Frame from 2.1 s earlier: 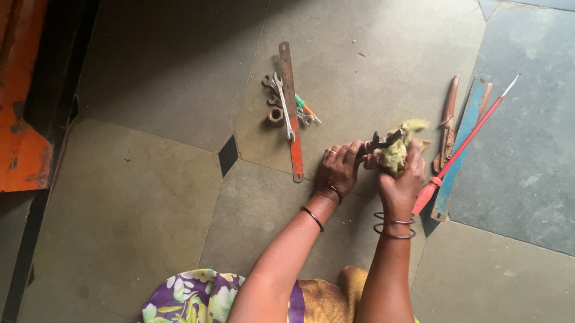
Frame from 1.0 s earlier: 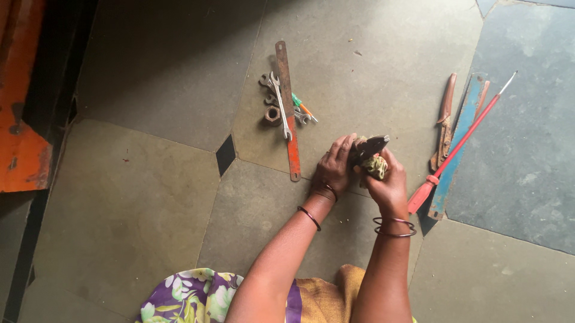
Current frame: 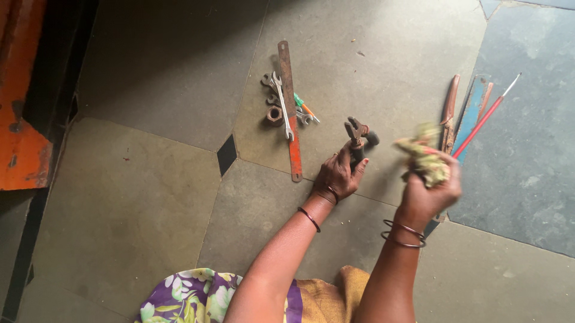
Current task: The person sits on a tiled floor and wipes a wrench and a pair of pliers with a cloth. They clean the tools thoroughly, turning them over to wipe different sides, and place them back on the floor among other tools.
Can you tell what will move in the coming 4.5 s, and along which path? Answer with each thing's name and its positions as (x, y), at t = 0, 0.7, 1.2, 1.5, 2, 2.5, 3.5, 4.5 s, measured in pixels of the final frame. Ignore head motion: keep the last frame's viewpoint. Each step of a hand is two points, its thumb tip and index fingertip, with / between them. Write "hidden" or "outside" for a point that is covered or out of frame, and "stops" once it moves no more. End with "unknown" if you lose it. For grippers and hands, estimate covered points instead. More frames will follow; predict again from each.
green patterned cloth: (426, 160) (374, 157) (417, 161) (423, 163) (447, 169) (397, 151) (397, 158) (399, 163)
dark rusty pliers: (358, 142) (365, 155) (372, 154) (372, 154) (375, 150) (374, 147) stops
left hand: (364, 162)/(355, 139) (354, 162)/(354, 149) (348, 156)/(359, 140) (348, 158)/(359, 140) (350, 155)/(359, 138) (352, 156)/(359, 138) stops
right hand: (410, 158)/(425, 151) (371, 159)/(378, 145) (405, 162)/(418, 146) (420, 168)/(432, 157) (440, 176)/(462, 159) (397, 158)/(399, 139) (399, 164)/(405, 146) (401, 157)/(413, 134)

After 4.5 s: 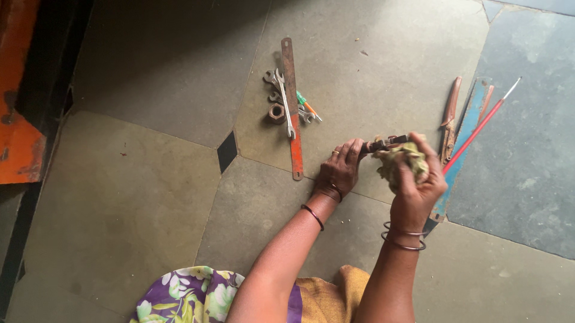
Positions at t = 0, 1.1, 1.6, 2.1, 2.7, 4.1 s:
green patterned cloth: (402, 163) (422, 165) (392, 150) (396, 153) (393, 149) (374, 172)
left hand: (356, 156)/(358, 140) (354, 157)/(360, 142) (352, 157)/(357, 141) (354, 157)/(357, 141) (356, 157)/(356, 139) (365, 167)/(366, 145)
right hand: (404, 157)/(416, 135) (425, 172)/(446, 154) (393, 162)/(401, 131) (389, 154)/(406, 134) (381, 159)/(402, 131) (384, 198)/(371, 186)

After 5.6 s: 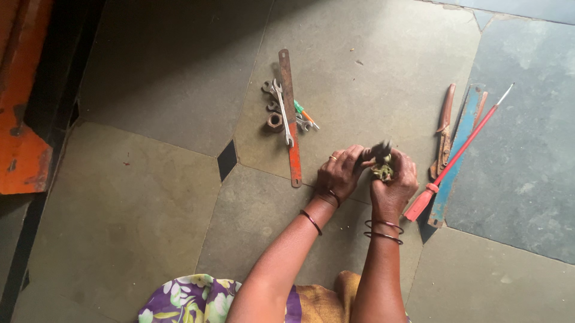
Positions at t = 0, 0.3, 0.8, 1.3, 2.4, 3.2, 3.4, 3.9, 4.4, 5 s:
green patterned cloth: (383, 170) (399, 162) (442, 161) (401, 152) (376, 154) (461, 181) (396, 154) (428, 167) (399, 154) (398, 152)
right hand: (381, 169)/(388, 151) (399, 168)/(406, 148) (411, 164)/(457, 151) (392, 157)/(395, 144) (380, 165)/(389, 138) (442, 173)/(479, 168) (387, 163)/(410, 138) (410, 163)/(449, 163) (389, 163)/(401, 144) (384, 167)/(401, 150)

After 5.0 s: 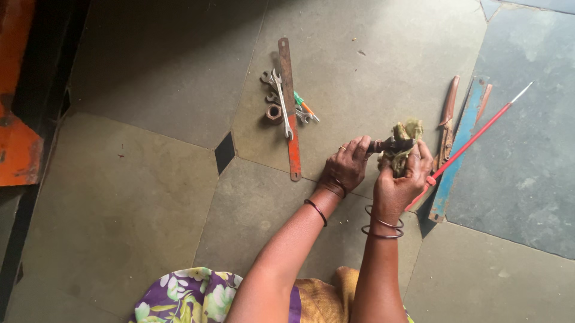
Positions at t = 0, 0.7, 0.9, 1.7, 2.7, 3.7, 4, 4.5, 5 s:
green patterned cloth: (402, 148) (401, 150) (404, 145) (392, 154) (379, 158) (459, 164) (408, 145) (410, 158) (401, 154)
long red screwdriver: (464, 147) (464, 147) (464, 147) (464, 147) (464, 147) (470, 134) (463, 148) stops
right hand: (387, 163)/(405, 146) (384, 157)/(402, 142) (387, 158)/(409, 139) (362, 152)/(383, 155) (380, 178)/(376, 153) (463, 169)/(494, 159) (403, 153)/(409, 131) (403, 164)/(416, 149) (405, 155)/(413, 141)

